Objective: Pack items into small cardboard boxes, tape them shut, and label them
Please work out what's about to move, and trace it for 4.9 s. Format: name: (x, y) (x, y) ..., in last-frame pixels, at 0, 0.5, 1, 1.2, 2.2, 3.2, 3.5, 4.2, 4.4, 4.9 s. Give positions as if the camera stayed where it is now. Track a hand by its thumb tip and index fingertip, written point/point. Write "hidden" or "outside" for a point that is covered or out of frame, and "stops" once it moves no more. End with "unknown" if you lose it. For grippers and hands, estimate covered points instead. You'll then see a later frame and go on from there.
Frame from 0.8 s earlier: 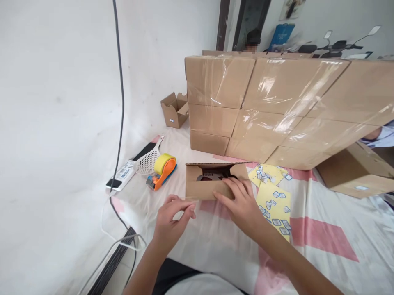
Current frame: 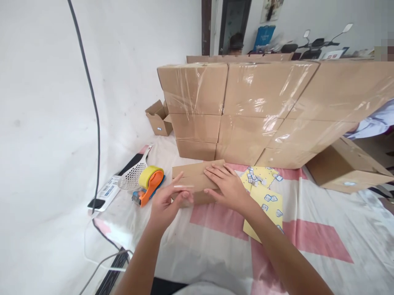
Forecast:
small cardboard box: (197, 182) (198, 187) (202, 186) (202, 188) (208, 192) (205, 187) (205, 187) (201, 186) stops
strip of clear tape: (183, 187) (204, 153) (211, 150) (212, 155) (205, 156) (201, 167) (201, 169) (202, 174) stops
left hand: (187, 188)/(191, 191) (205, 149)/(203, 154) (211, 148)/(209, 151) (212, 155)/(209, 159) (208, 165)/(208, 167) (207, 173)/(196, 165) (204, 177)/(194, 168) (206, 184)/(194, 169) stops
right hand: (206, 188)/(203, 171) (215, 176)/(207, 167) (215, 170)/(216, 152) (210, 168)/(211, 149) (205, 145)/(205, 132) (202, 158)/(195, 146) (203, 164)/(197, 154) (204, 166)/(193, 163) stops

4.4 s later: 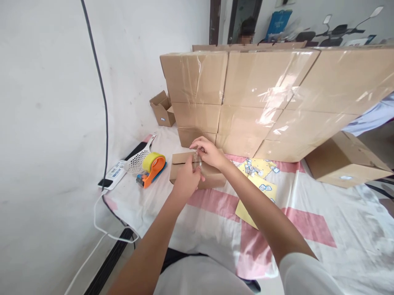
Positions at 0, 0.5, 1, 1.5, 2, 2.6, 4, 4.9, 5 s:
strip of clear tape: (199, 161) (198, 160) (197, 154) (199, 151) (195, 156) (199, 159) stops
left hand: (201, 168)/(192, 155) (200, 168)/(194, 156) (199, 171)/(190, 160) (199, 171)/(188, 158) (199, 169)/(188, 158) (199, 177)/(187, 158) (204, 186)/(201, 167) (208, 178)/(206, 162) (206, 180)/(205, 163)
right hand: (200, 152)/(190, 151) (200, 152)/(190, 150) (200, 150)/(192, 145) (201, 145)/(196, 139) (201, 142)/(198, 138) (200, 147)/(200, 137) (199, 151)/(188, 144) (195, 152)/(205, 158) (195, 152)/(205, 158)

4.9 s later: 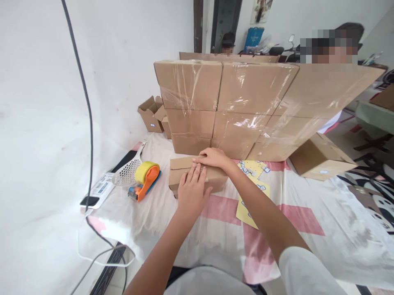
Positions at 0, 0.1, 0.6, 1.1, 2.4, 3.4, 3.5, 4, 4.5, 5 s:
strip of clear tape: (199, 166) (199, 166) (200, 171) (200, 172) (197, 178) stops
small white and blue label sticker: hidden hidden hidden hidden (257, 173) (222, 183) (222, 183) (222, 183) (222, 182) hidden
left hand: (208, 184)/(205, 167) (207, 186)/(205, 168) (206, 193)/(205, 175) (207, 198)/(207, 178) (198, 205)/(202, 203) unknown
right hand: (193, 159)/(203, 164) (193, 158)/(203, 163) (198, 153)/(204, 162) (201, 151)/(204, 158) (259, 175)/(256, 171) (227, 180)/(225, 182) (225, 181)/(224, 181) (225, 200)/(221, 179) (219, 202)/(222, 180) (215, 199)/(220, 177)

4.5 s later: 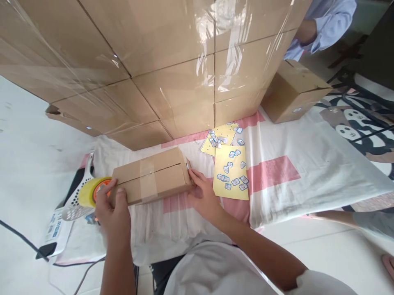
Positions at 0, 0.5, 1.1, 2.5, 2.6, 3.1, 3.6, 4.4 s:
small cardboard box: (152, 177) (150, 176) (152, 179) (234, 183) (327, 168) (316, 112) (294, 95) (294, 95)
small white and blue label sticker: (188, 167) hidden hidden hidden hidden hidden (304, 111) (303, 115)
left hand: (122, 187)/(115, 178) (122, 187)/(115, 178) (122, 187)/(117, 178) (156, 210)/(146, 187) (175, 202)/(168, 184) (180, 196)/(176, 182) unknown
right hand: (188, 193)/(186, 167) (182, 192)/(185, 163) (179, 193)/(184, 159) (264, 224)/(319, 177) (320, 201)/outside (302, 130)/(373, 115) (283, 131)/(294, 124) (302, 119)/(296, 128)

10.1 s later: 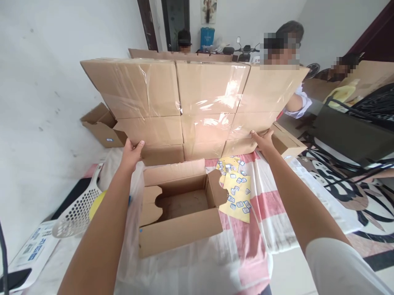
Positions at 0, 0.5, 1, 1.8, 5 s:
orange and blue tape dispenser with yellow roll: (97, 206) (97, 206) (97, 206) (104, 221) (111, 213)
left hand: (145, 142)/(140, 136) (85, 206)/(77, 203) (81, 234)/(72, 229) (118, 232)/(95, 227) unknown

